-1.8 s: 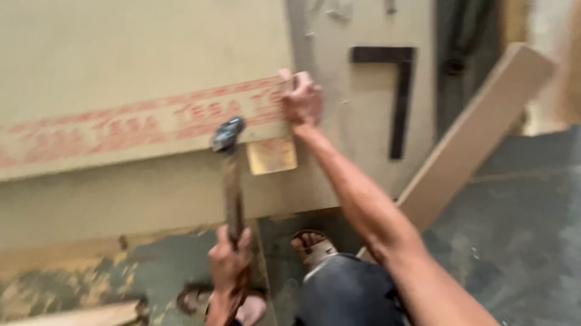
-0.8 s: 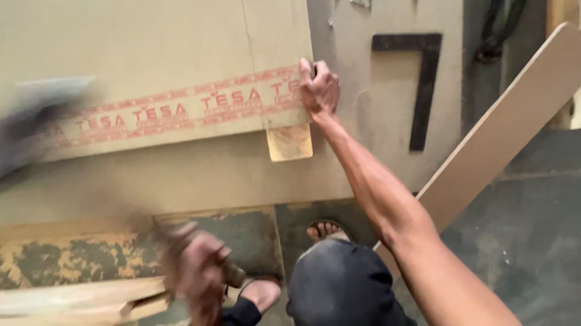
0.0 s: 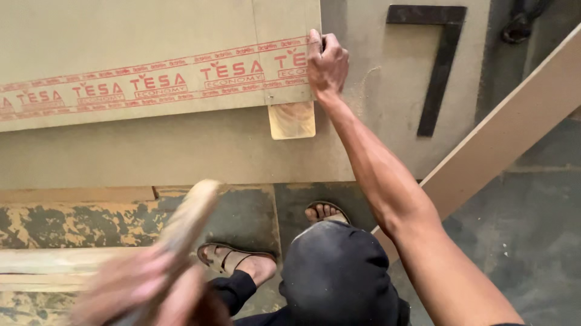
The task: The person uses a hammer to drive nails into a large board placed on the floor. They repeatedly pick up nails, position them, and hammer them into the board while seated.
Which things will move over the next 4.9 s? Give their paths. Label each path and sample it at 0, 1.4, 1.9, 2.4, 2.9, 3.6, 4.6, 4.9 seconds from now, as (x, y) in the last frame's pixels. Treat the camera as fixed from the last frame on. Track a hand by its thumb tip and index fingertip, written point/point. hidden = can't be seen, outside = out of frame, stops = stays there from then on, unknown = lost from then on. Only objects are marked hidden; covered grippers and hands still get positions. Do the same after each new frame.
ball-peen hammer with wooden handle: (159, 276) (228, 151) (262, 147) (247, 166) (223, 160) (261, 140) (253, 109) (253, 105)
left hand: (206, 268)/(188, 262) (249, 172)/(249, 177) (270, 184)/(263, 181) (269, 186)/(262, 180) (255, 200)/(251, 198) (270, 164)/(261, 165) (258, 136)/(249, 141) (260, 137)/(251, 141)
right hand: (315, 33)/(315, 48) (314, 23)/(316, 38) (317, 22)/(318, 36) (320, 33)/(317, 52) (321, 28)/(317, 50) (318, 28)/(318, 46) outside outside

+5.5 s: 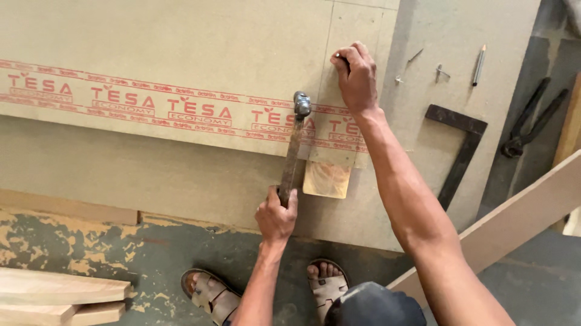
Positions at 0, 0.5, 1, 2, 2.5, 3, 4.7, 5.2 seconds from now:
ball-peen hammer with wooden handle: (292, 158) (286, 130) (265, 98) (297, 92) (262, 81) (280, 95) (309, 126) (145, 195)
left hand: (293, 191)/(280, 189) (287, 183)/(275, 169) (274, 158)/(257, 152) (294, 164)/(276, 150) (269, 161)/(262, 158) (279, 161)/(263, 160) (302, 170)/(285, 162) (301, 161)/(283, 139)
right hand: (333, 57)/(338, 56) (332, 57)/(340, 57) (332, 58)/(337, 58) (333, 59)/(337, 60) (354, 51)/(349, 50) (391, 31)/(381, 37) (378, 55)/(387, 41) (379, 49)/(388, 38)

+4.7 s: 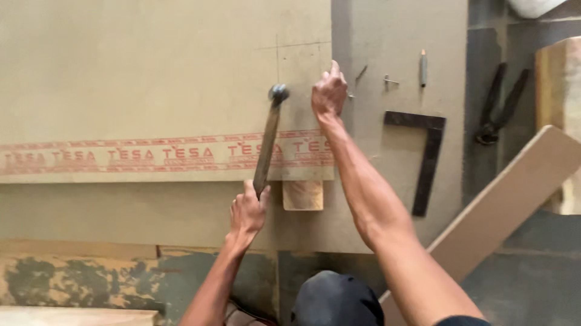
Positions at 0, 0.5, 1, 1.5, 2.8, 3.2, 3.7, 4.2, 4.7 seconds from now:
ball-peen hammer with wooden handle: (267, 149) (121, 221) (88, 258) (116, 165) (253, 86) (248, 85) (240, 91) (244, 117) (248, 130)
long MDF plank with rounded corners: (486, 213) (486, 213) (486, 213) (486, 213) (472, 250) (495, 276) (508, 263) stops
small steel nail: (392, 81) (392, 81) (392, 81) (392, 81) (392, 81) (392, 81) (392, 81) (377, 83) (316, 85)
left hand: (265, 187)/(253, 182) (245, 180)/(233, 164) (233, 184)/(232, 177) (238, 186)/(235, 183) (266, 118)/(261, 128) (261, 116)/(259, 128) (250, 116)/(253, 131) (253, 129)/(256, 136) (253, 156)/(248, 151)
right hand: (330, 78)/(337, 65) (328, 73)/(336, 62) (328, 73)/(337, 59) (328, 72)/(337, 59) (393, 287)/(452, 284) (434, 310)/(475, 304) (416, 100)/(421, 104) (382, 84)/(383, 79) (317, 84)/(317, 84)

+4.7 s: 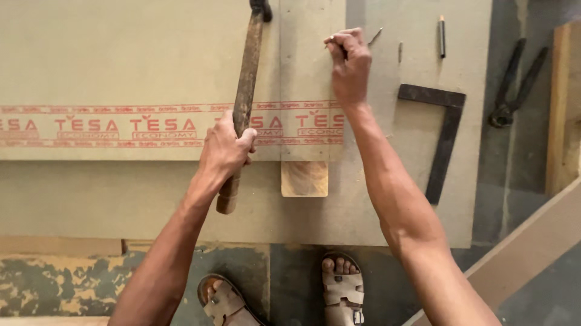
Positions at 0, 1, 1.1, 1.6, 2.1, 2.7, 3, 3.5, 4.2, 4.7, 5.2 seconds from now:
ball-peen hammer with wooden handle: (244, 95) (274, 111) (266, 90) (279, 127) (290, 123) (294, 119) (8, 62) (258, 50) (78, 19) (229, 53) (276, 133)
small steel nail: (329, 42) (326, 49) (328, 57) stops
left hand: (251, 128)/(244, 122) (272, 147)/(259, 150) (264, 144)/(252, 149) (275, 157)/(264, 156) (281, 153)/(274, 153) (280, 153)/(269, 140) (187, 119)/(199, 103) (240, 131)/(240, 136) (222, 121)/(224, 99) (231, 132)/(224, 131) (274, 165)/(263, 153)
right hand: (329, 42)/(329, 41) (333, 48)/(331, 46) (343, 48)/(341, 40) (356, 49)/(348, 48) (359, 54)/(351, 49) (359, 54)/(353, 46) (357, 56)/(352, 50) (357, 59)/(352, 52) (357, 55)/(355, 48) (358, 58)/(354, 46) (355, 60)/(354, 49)

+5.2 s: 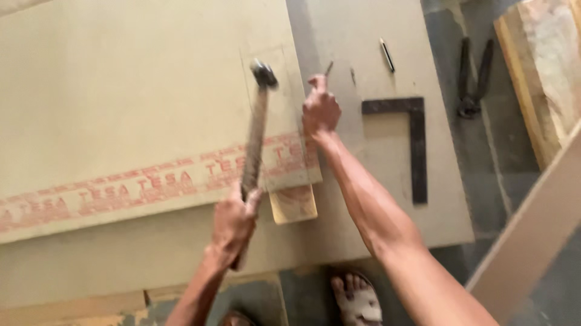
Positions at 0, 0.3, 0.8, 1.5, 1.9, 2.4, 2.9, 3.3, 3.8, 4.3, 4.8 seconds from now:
ball-peen hammer with wooden handle: (253, 154) (80, 164) (243, 139) (206, 117) (207, 116) (207, 124) (191, 184) (199, 176) (204, 187) (218, 191) (208, 194)
small steel nail: (329, 69) (329, 69) (329, 69) (313, 45) (305, 71) (276, 105) (250, 124) (249, 129) (252, 128) (256, 130) (260, 131)
small steel nail: (352, 76) (352, 76) (352, 76) hidden hidden hidden hidden hidden (248, 149) (243, 147) (239, 145)
left hand: (255, 181)/(245, 173) (217, 158)/(215, 154) (229, 173)/(214, 164) (200, 142)/(190, 147) (203, 143)/(190, 149) (204, 160)/(189, 154) (188, 220)/(183, 218) (198, 215)/(198, 209) (200, 223)/(197, 223) (212, 217)/(208, 220) (204, 217)/(200, 223)
right hand: (318, 78)/(314, 69) (320, 71)/(316, 64) (320, 72)/(320, 60) (332, 46)/(338, 40) (330, 60)/(329, 61) (298, 89)/(298, 87) (269, 116)/(267, 113) (263, 125)/(263, 123) (261, 124)/(260, 123) stops

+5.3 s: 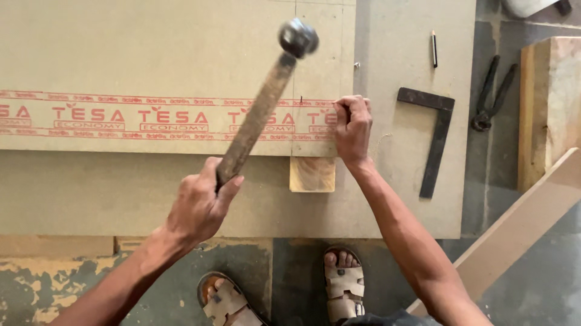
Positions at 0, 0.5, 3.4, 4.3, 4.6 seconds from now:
ball-peen hammer with wooden handle: (247, 136) (83, 84) (255, 23) (201, 71) (252, 162)
left hand: (239, 176)/(229, 177) (186, 160)/(199, 153) (278, 15)/outside (235, 78)/(205, 79) (263, 156)/(251, 144)
right hand: (331, 106)/(331, 107) (364, 98)/(358, 98) (357, 92)/(352, 104) (354, 95)/(345, 113) (358, 96)/(347, 112)

